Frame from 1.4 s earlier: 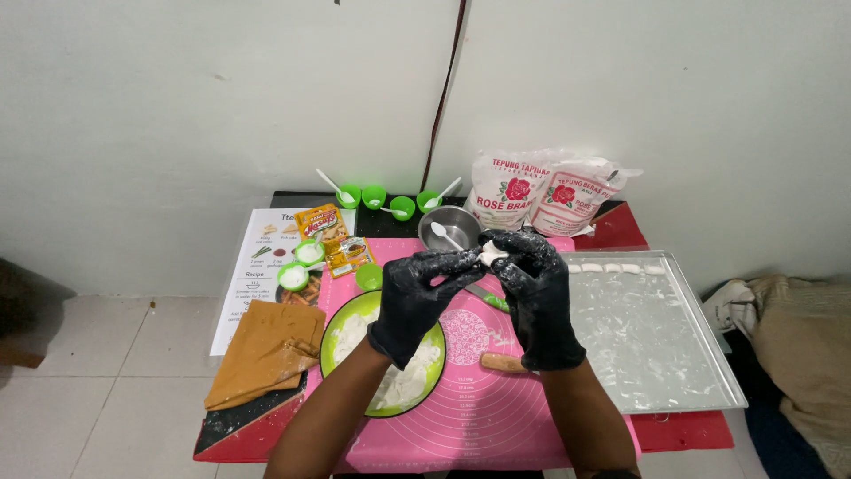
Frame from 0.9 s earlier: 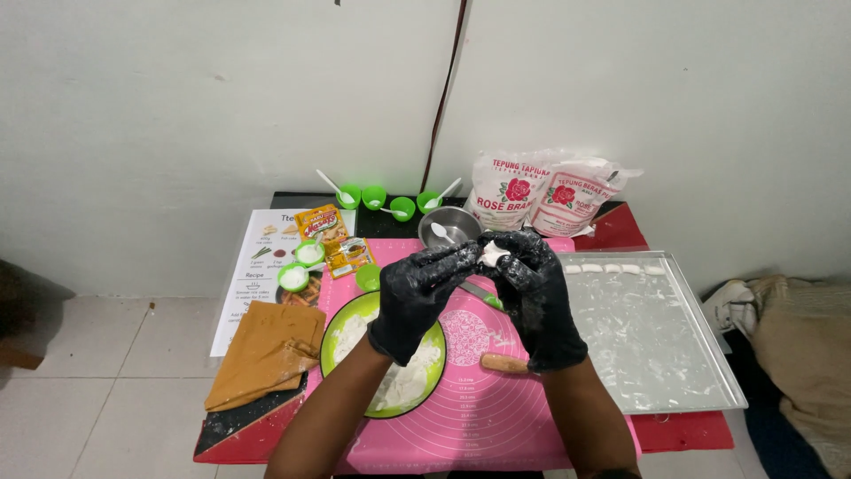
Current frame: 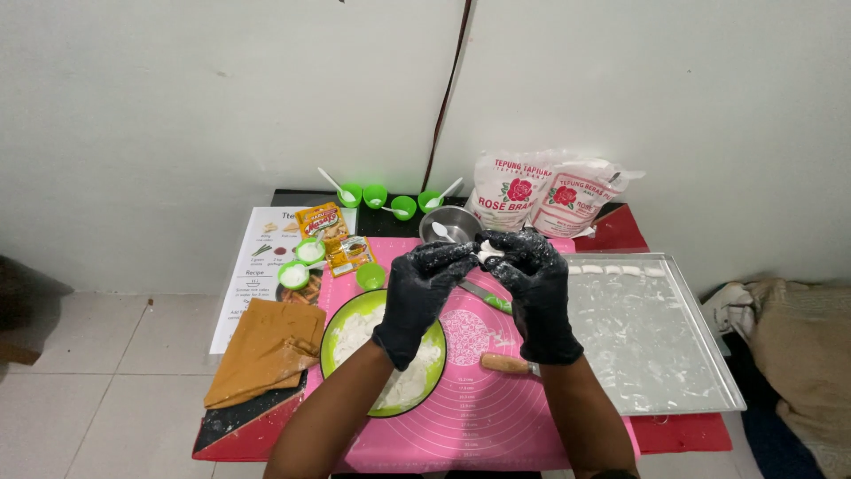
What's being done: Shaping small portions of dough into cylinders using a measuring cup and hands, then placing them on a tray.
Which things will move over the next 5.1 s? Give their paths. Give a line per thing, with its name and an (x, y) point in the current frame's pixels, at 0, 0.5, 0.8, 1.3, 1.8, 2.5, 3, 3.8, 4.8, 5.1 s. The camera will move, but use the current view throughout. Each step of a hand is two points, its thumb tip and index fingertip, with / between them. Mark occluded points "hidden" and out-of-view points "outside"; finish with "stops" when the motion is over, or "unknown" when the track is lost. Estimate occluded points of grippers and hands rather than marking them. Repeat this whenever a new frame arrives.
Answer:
small white dough piece: (488, 251) (475, 257) (470, 256) (473, 263) (479, 288) (479, 275) (466, 279) (485, 273) (487, 274) (483, 262)
left hand: (473, 258)/(467, 245) (475, 252)/(470, 247) (493, 267)/(477, 243) (484, 259)/(475, 246) (483, 283)/(483, 271) (494, 287)/(492, 263) (479, 289)/(482, 269) (484, 291)/(491, 255) (469, 279)/(470, 270) (469, 269)/(464, 251)
right hand: (482, 256)/(496, 231) (466, 263)/(479, 248) (467, 263)/(477, 251) (464, 278)/(476, 251) (475, 294)/(480, 279) (476, 283)/(486, 266) (472, 294)/(477, 279) (476, 282)/(482, 261) (490, 276)/(503, 235) (494, 273)/(504, 232)

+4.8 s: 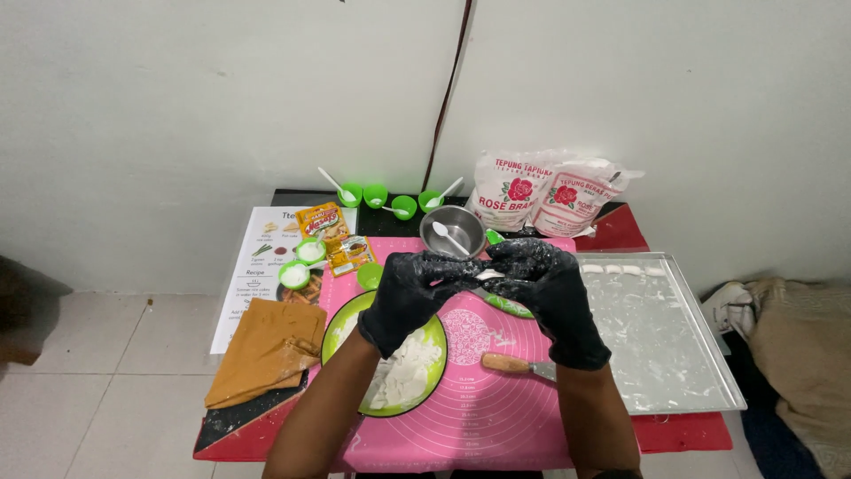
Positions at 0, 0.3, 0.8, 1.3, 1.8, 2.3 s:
small white dough piece: (488, 274) (485, 262) (478, 257) (483, 263) (486, 263) hidden
left hand: (470, 279)/(472, 270) (471, 269)/(466, 252) (472, 263)/(465, 249) (485, 274)/(479, 255) (486, 278)/(482, 257) (471, 287)/(482, 277)
right hand: (491, 276)/(504, 235) (496, 273)/(506, 232) (504, 248)/(495, 225) (497, 257)/(495, 232) (495, 274)/(497, 247) (498, 289)/(500, 263)

